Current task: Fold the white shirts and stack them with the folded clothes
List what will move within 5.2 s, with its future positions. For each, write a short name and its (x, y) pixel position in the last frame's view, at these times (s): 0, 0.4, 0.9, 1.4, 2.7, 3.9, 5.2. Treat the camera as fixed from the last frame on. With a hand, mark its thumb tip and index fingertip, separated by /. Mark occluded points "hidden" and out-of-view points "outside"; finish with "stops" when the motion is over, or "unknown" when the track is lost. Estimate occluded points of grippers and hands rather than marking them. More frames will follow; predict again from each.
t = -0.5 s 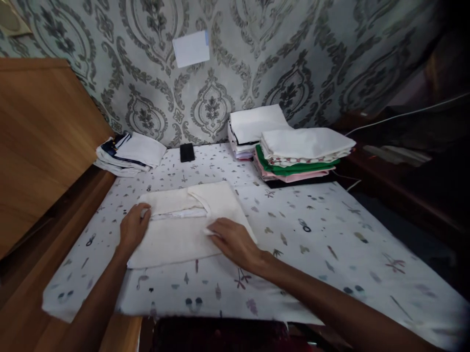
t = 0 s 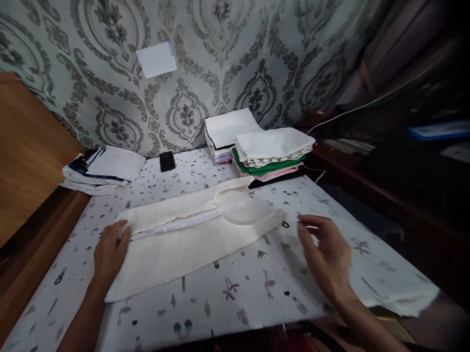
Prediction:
cream white sleeveless shirt: (192, 235) (188, 235) (183, 234) (181, 233) (168, 232) (168, 235) (170, 248)
left hand: (128, 228)/(127, 223) (152, 238)/(154, 238) (141, 209)/(135, 195) (134, 200)/(137, 198) (107, 208)/(104, 202) (140, 259)/(141, 254) (114, 247)/(114, 233)
right hand: (293, 224)/(294, 219) (213, 215)/(217, 222) (216, 187)/(209, 174) (191, 222)/(186, 218) (112, 258)/(111, 251) (209, 249)/(210, 246) (226, 211)/(220, 204)

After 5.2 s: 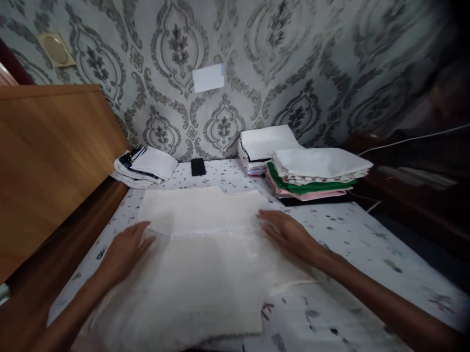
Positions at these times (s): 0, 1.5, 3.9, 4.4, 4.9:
cream white sleeveless shirt: (202, 249) (200, 256) (197, 246) (200, 243) (193, 243)
left hand: (151, 237)/(150, 224) (149, 226)/(155, 224) (147, 242)/(144, 245) (133, 243)/(135, 240) (131, 238)/(128, 241)
right hand: (263, 224)/(254, 216) (267, 202)/(262, 204) (285, 240)/(284, 244) (267, 236)/(267, 233) (222, 235)/(227, 236)

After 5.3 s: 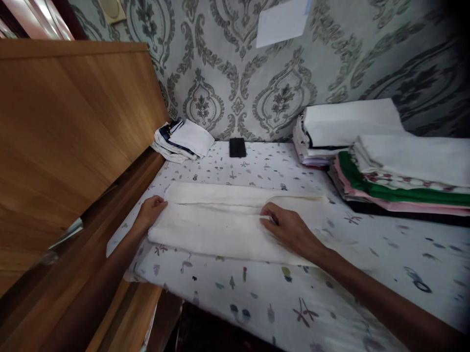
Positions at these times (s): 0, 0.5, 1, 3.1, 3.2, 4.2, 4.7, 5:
cream white sleeveless shirt: (231, 223) (232, 223) (231, 225) (242, 227) (242, 229) (250, 229) (252, 230) (256, 227)
left hand: (169, 202)/(165, 205) (183, 212)/(182, 197) (185, 221)/(180, 203) (186, 219)/(186, 198) (193, 217)/(195, 196) (294, 183)/(296, 186) (323, 200)/(327, 198) (328, 190)/(335, 187)
right hand: (264, 218)/(267, 220) (265, 220)/(260, 216) (243, 230)/(237, 216) (359, 235)/(351, 219) (336, 222)/(333, 206) (395, 261)/(390, 265) (377, 264)/(390, 274) (389, 254)/(406, 263)

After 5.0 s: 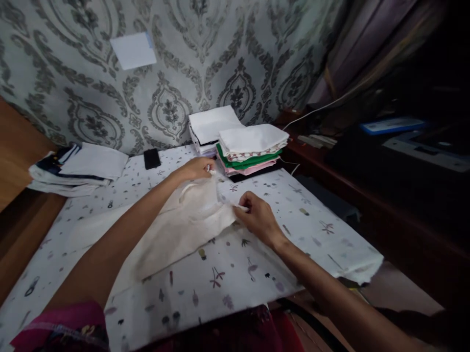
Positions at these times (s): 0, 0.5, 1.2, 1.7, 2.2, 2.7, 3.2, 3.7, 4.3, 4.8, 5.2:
cream white sleeveless shirt: (165, 230) (120, 252) (131, 245) (129, 245) (130, 244) (126, 242) (122, 250) (123, 247) (125, 247) (119, 248) (106, 250)
left hand: (208, 176)/(211, 173) (143, 191)/(139, 185) (142, 207)/(140, 207) (162, 220)/(157, 199) (173, 226)/(157, 203) (172, 226)/(158, 204) (177, 216)/(171, 198) (183, 221)/(175, 201) (171, 219)/(154, 203) (162, 216)/(146, 203) (105, 223)/(118, 214)
right hand: (236, 207)/(242, 208) (151, 242)/(137, 243) (140, 262)/(131, 266) (166, 202)/(162, 202) (161, 180)/(173, 191) (169, 181)/(175, 188) (177, 279)/(175, 261) (188, 272)/(195, 262) (174, 232)/(174, 213) (156, 227)/(157, 213) (102, 231)/(109, 210)

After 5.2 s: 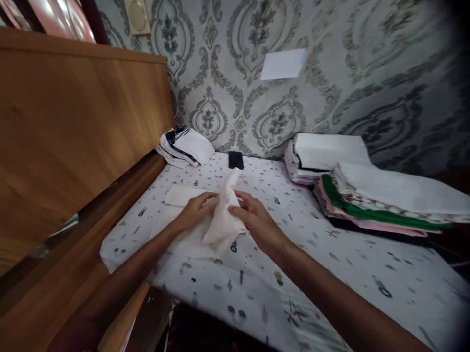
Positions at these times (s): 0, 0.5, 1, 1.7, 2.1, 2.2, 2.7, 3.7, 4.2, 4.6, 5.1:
cream white sleeveless shirt: (209, 220) (195, 221) (191, 217) (185, 215) (183, 212) (182, 211) (182, 221) (187, 221) stops
left hand: (213, 198)/(216, 195) (166, 204)/(172, 204) (165, 205)/(168, 210) (165, 184)/(171, 197) (170, 205)/(171, 199) (167, 205)/(170, 197) (166, 210)/(163, 197) (185, 196)/(183, 188) (193, 202)/(190, 192) (195, 205)/(191, 193) (194, 205)/(191, 194)
right hand: (228, 206)/(224, 191) (215, 204)/(210, 189) (204, 203)/(202, 187) (171, 208)/(171, 193) (163, 224)/(156, 212) (168, 223)/(159, 216) (171, 202)/(170, 193) (198, 184)/(206, 190) unknown

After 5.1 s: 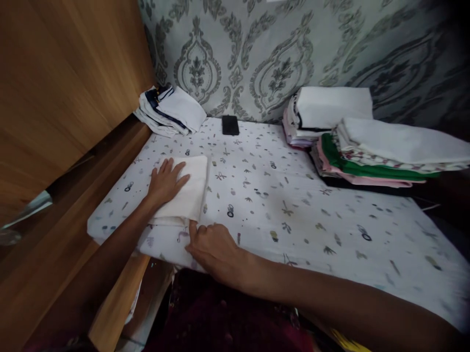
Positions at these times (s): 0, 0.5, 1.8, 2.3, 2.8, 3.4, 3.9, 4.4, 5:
cream white sleeveless shirt: (181, 191) (183, 192) (181, 189) (180, 189) (180, 189) (181, 191) (174, 192) (209, 180) (258, 189)
right hand: (200, 250)/(188, 241) (200, 256)/(199, 249) (168, 243)/(181, 233) (191, 245)/(194, 247) (173, 257)/(179, 218) (177, 256)/(178, 220) (195, 197)/(198, 192) (244, 180)/(242, 176) (300, 202)/(285, 184)

